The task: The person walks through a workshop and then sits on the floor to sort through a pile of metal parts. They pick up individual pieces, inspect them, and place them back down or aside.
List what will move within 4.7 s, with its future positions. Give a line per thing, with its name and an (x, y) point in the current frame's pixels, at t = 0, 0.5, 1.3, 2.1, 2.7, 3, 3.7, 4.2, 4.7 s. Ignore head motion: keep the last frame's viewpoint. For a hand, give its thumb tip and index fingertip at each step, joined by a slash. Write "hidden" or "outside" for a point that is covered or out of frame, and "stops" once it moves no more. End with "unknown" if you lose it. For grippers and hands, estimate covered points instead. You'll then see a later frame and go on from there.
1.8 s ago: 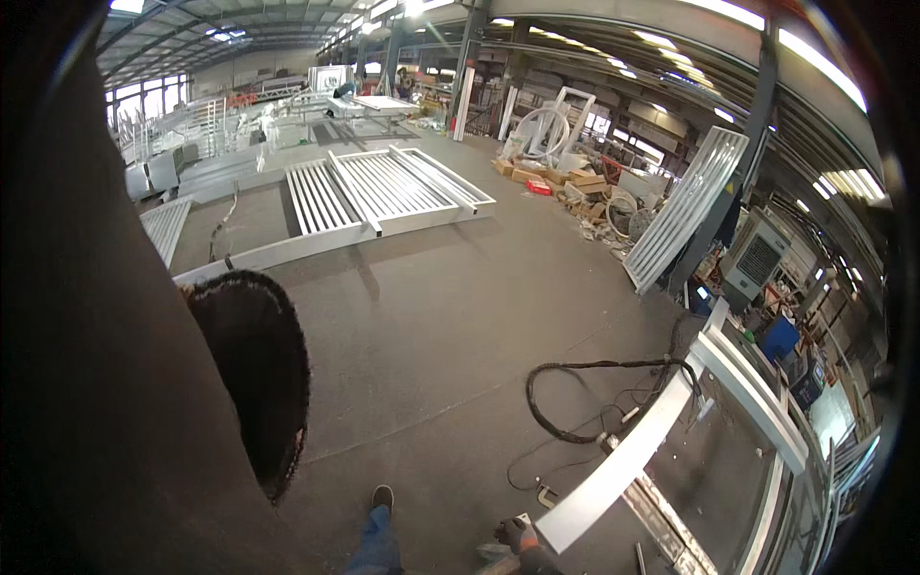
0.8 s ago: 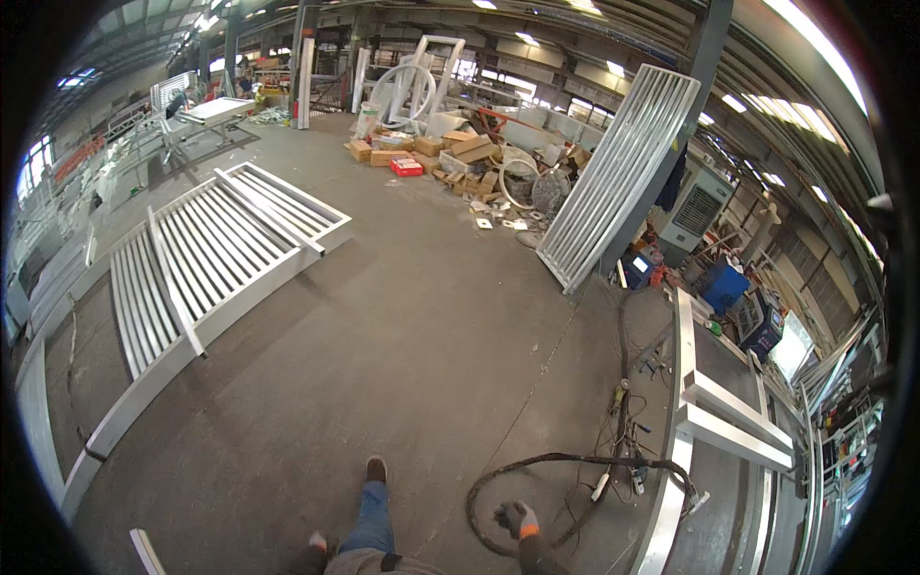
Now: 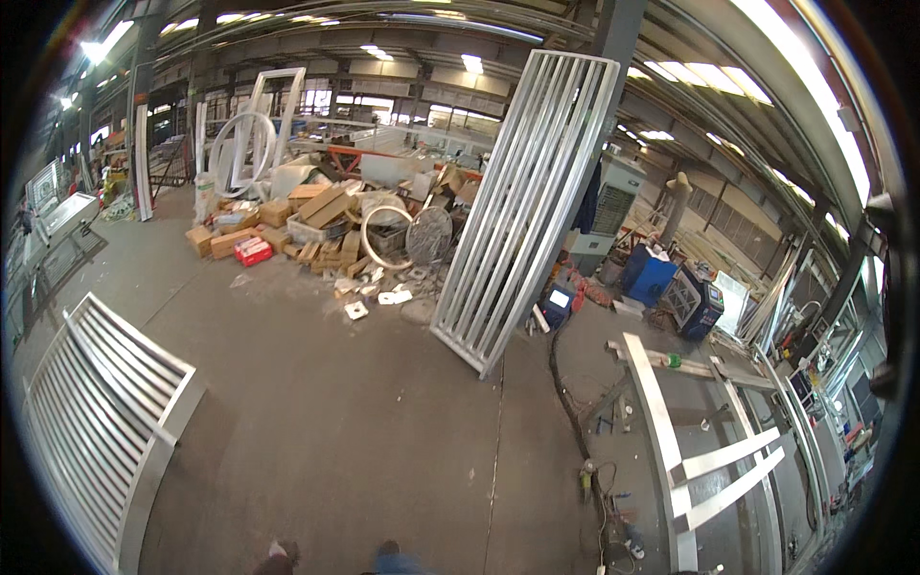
tall slatted aluminium panel: (529, 208) (529, 208) (529, 208) (542, 186) (535, 177) (521, 160) (511, 151) (517, 194) (543, 216)
left hand: (294, 561)/(289, 554) (332, 456)/(328, 457) (431, 276)/(430, 282) (499, 186)/(496, 182) (491, 180)/(494, 183) (471, 175)/(474, 178) (463, 175)/(465, 177) (476, 184)/(479, 180) (522, 176)/(523, 176)
right hand: (468, 554)/(458, 555) (475, 429)/(471, 434) (561, 232)/(568, 235) (568, 213)/(578, 215) (556, 205)/(569, 205) (537, 201)/(556, 204) (526, 205)/(550, 203) (552, 217)/(565, 213) (597, 211)/(603, 211)

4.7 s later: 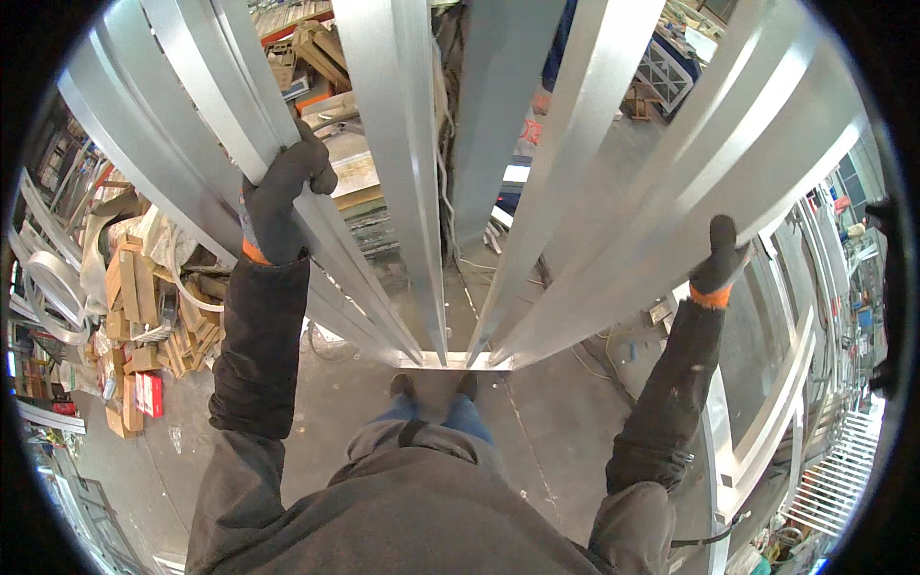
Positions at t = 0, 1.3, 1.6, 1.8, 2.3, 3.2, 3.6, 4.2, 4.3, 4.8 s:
tall slatted aluminium panel: (474, 180) outside (503, 148) (350, 313) stops
stack of small square metal plates: (276, 392) (276, 392) (276, 392) (276, 392) (276, 392) (276, 392) (282, 394) (282, 356) (289, 352) (297, 352)
small square metal plate with round hole: hidden hidden (287, 341) (287, 341) (287, 341) (287, 341) (294, 346) (233, 335) stops
square metal plate with large hole: hidden hidden hidden hidden hidden hidden hidden (287, 266) (287, 266) (293, 299)
left hand: (306, 157)/(311, 140) (377, 127)/(349, 115) (379, 384)/(376, 373) (370, 477)/(373, 479) (324, 497)/(327, 497) (276, 392)/(265, 384) (282, 395)/(271, 388) (288, 363)/(285, 358) (295, 360)/(291, 355) (299, 361)/(299, 358)
right hand: (717, 215)/(723, 189) (646, 137)/(656, 133) (641, 204)/(640, 194) (608, 300)/(615, 298) (430, 409)/(433, 412) (295, 332)/(290, 325) (296, 340)/(299, 329) (276, 308)/(277, 299) (292, 291)/(291, 281) (319, 305)/(315, 300)

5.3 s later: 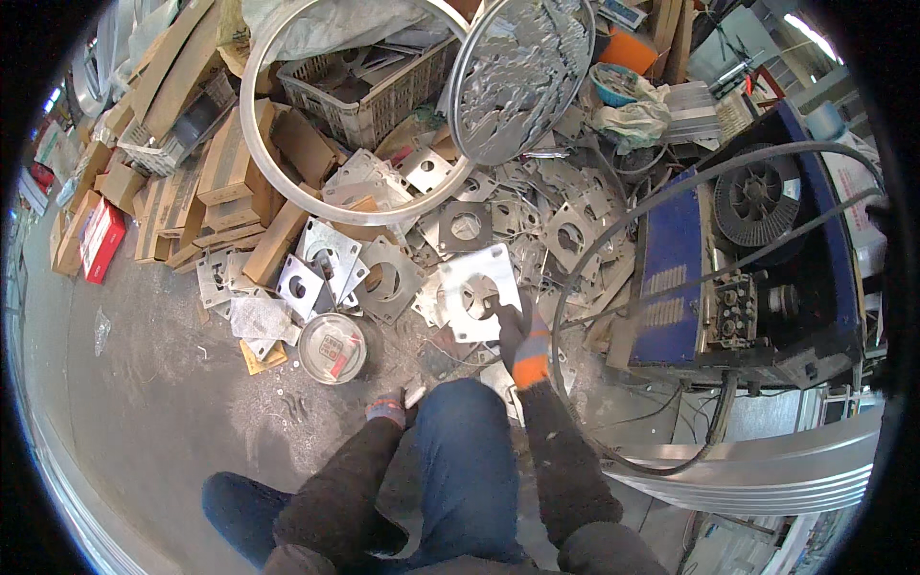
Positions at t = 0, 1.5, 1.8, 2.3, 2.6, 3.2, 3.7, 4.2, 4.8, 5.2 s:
stack of small square metal plates: (411, 394) (355, 388) (359, 387) (356, 393) (363, 400) (384, 431) (381, 409) (381, 411) (388, 411) (370, 410)
square metal plate with large hole: hidden (450, 295) (450, 295) (450, 295) (450, 295) (450, 295) (450, 295) (452, 297) (494, 304) (464, 328)
left hand: (405, 405)/(396, 394) (353, 381)/(372, 384) (354, 378)/(374, 376) (378, 403)/(380, 384) (381, 407)/(383, 391) (393, 437)/(397, 429) (395, 421)/(392, 413) (385, 413)/(381, 411) (381, 418)/(379, 411) (376, 392)/(381, 399)
right hand: (504, 310)/(504, 298) (386, 403)/(382, 382) (389, 398)/(384, 378) (380, 425)/(375, 379) (384, 418)/(378, 382) (398, 425)/(404, 392) (436, 403)/(442, 382) (446, 320)/(449, 311) (526, 305)/(521, 300) (498, 330)/(492, 334)

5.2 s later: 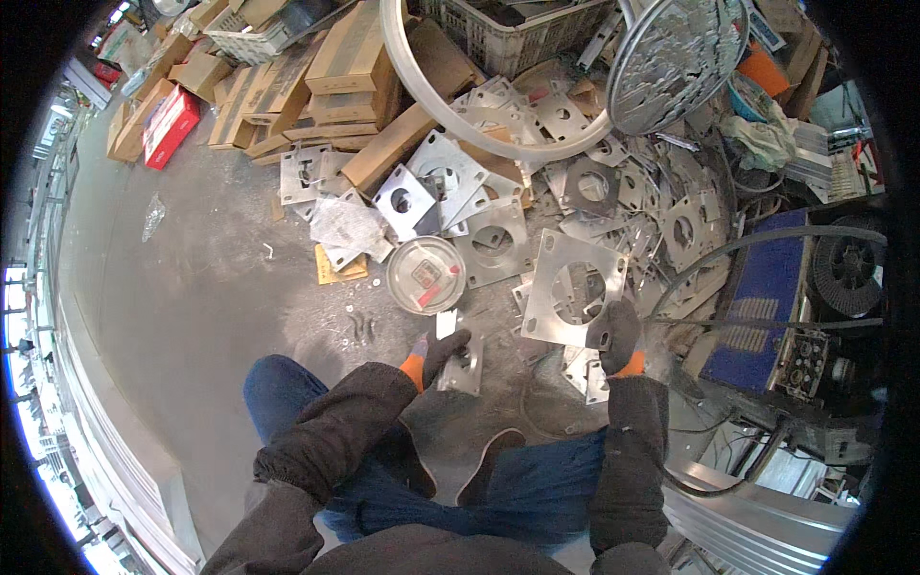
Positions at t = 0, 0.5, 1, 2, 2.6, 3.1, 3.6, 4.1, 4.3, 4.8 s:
stack of small square metal plates: (457, 352) (458, 338) (473, 335) (458, 327) (458, 329) (480, 335) (476, 311) (470, 322) (469, 322) (464, 326)
square metal plate with large hole: (575, 290) (548, 321) (560, 268) (517, 111) (517, 111) hidden hidden hidden hidden hidden
square metal plate with large hole: (681, 231) (681, 231) (681, 231) (677, 232) (646, 272) (531, 333) (551, 334) (569, 104) (538, 105) (538, 105)
brown cardboard piece: hidden hidden hidden hidden hidden (496, 161) (496, 161) (496, 161) (496, 161) (511, 176)
left hand: (466, 333)/(466, 342) (469, 338)/(464, 334) (465, 349)/(462, 331) (463, 343)/(451, 326) (460, 338)/(450, 322) (490, 325)/(494, 310) (488, 327)/(475, 315) (461, 337)/(458, 319) (467, 337)/(457, 319) (457, 342)/(450, 319)
right hand: (612, 304)/(604, 305) (579, 321)/(577, 320) (563, 293)/(579, 284) (656, 240)/(666, 233) (677, 287)/(669, 277) (572, 310)/(558, 312) (585, 311)/(579, 318) (616, 155)/(598, 150) (553, 169)/(555, 170) (517, 215)/(534, 211)

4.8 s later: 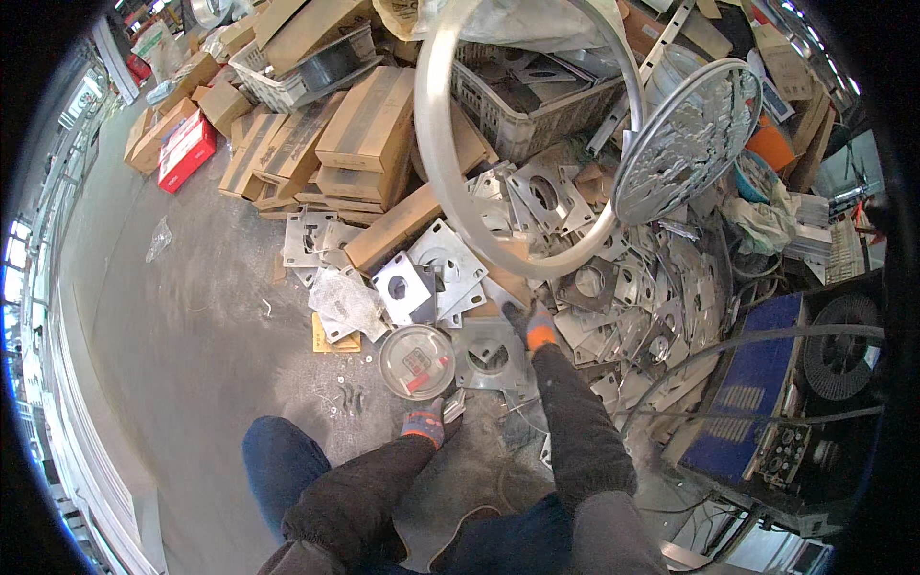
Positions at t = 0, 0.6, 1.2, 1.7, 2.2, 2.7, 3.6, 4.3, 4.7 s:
dull square metal plate with large hole: (489, 354) (510, 398) stops
brown cardboard piece: (509, 273) (586, 331) stops
bunch of large square metal plates: hidden (512, 292) (501, 307) (441, 256) (465, 305) (459, 307) (607, 158) hidden hidden
shiny square metal plate with large hole: hidden hidden hidden hidden hidden hidden (452, 302) (447, 291) (526, 334)
grey square metal plate with large hole: hidden hidden hidden hidden hidden hidden hidden (476, 289) (564, 332)
left hand: (442, 423)/(437, 400) (446, 422)/(447, 401) (447, 420)/(447, 400) (454, 424)/(452, 408) (460, 437)/(458, 426) (458, 426)/(458, 411) (462, 421)/(461, 414) (467, 422)/(468, 412) (468, 419)/(468, 411)
right hand: (512, 308)/(529, 301) (563, 329)/(577, 312) (522, 282)/(534, 270) (456, 306)/(459, 283) (520, 333)/(538, 312) (477, 303)/(494, 286) (639, 209)/(649, 191) (450, 299)/(467, 298) (566, 339)/(567, 331)

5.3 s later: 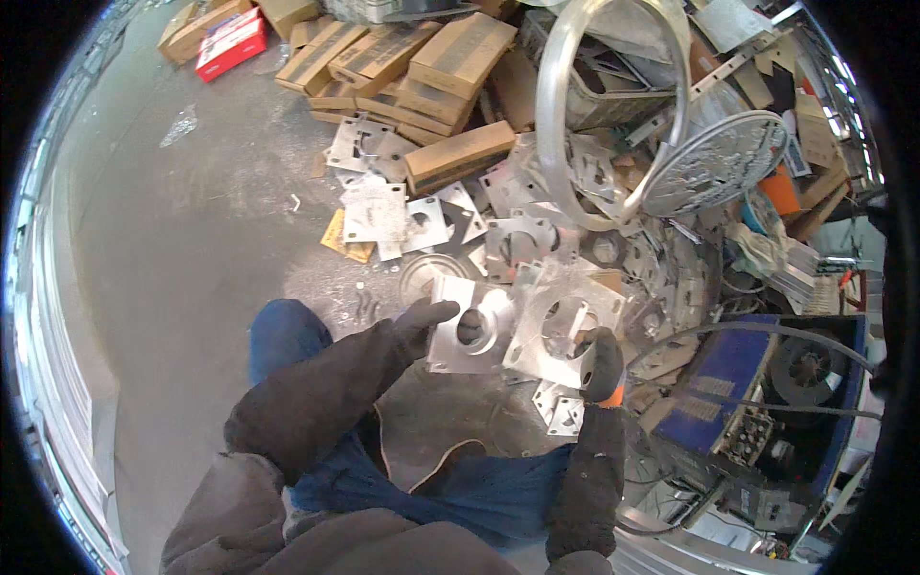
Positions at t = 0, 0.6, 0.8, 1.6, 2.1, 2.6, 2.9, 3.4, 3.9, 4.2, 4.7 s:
stack of small square metal plates: (469, 328) (474, 330) (469, 354) (447, 364) (451, 364) (441, 366) stops
small square metal plate with round hole: (421, 223) (421, 223) (421, 223) (437, 220) (539, 265) (635, 135) (606, 168) (606, 168) (606, 168) (606, 168) hidden
shiny square metal plate with large hole: (568, 325) (598, 315) (664, 221) hidden hidden hidden hidden hidden hidden hidden hidden
grey square metal plate with large hole: (553, 316) (539, 302) stops
red-stained square metal plates: (519, 247) (519, 247) (519, 247) (519, 247) (519, 247) (519, 247) (519, 247) (518, 251) (613, 275) (635, 230) (616, 154)
left hand: (456, 308)/(473, 311) (484, 345)/(478, 331) (467, 367)/(458, 354) (455, 373)/(457, 368) (459, 377)/(460, 369) (451, 371)/(449, 359) (448, 371)/(449, 356) (449, 372)/(449, 359) (446, 371)/(445, 359) (449, 371)/(441, 368) (443, 373)/(442, 360)
right hand: (611, 332)/(589, 339) (630, 322)/(620, 326) (675, 251)/(670, 248) (442, 218)/(478, 192) (543, 268)/(562, 259) (646, 209)/(638, 203) (544, 260)/(581, 239) (548, 280)/(560, 263) (628, 303)/(624, 308) (649, 257)/(653, 252) (642, 191)/(646, 185)

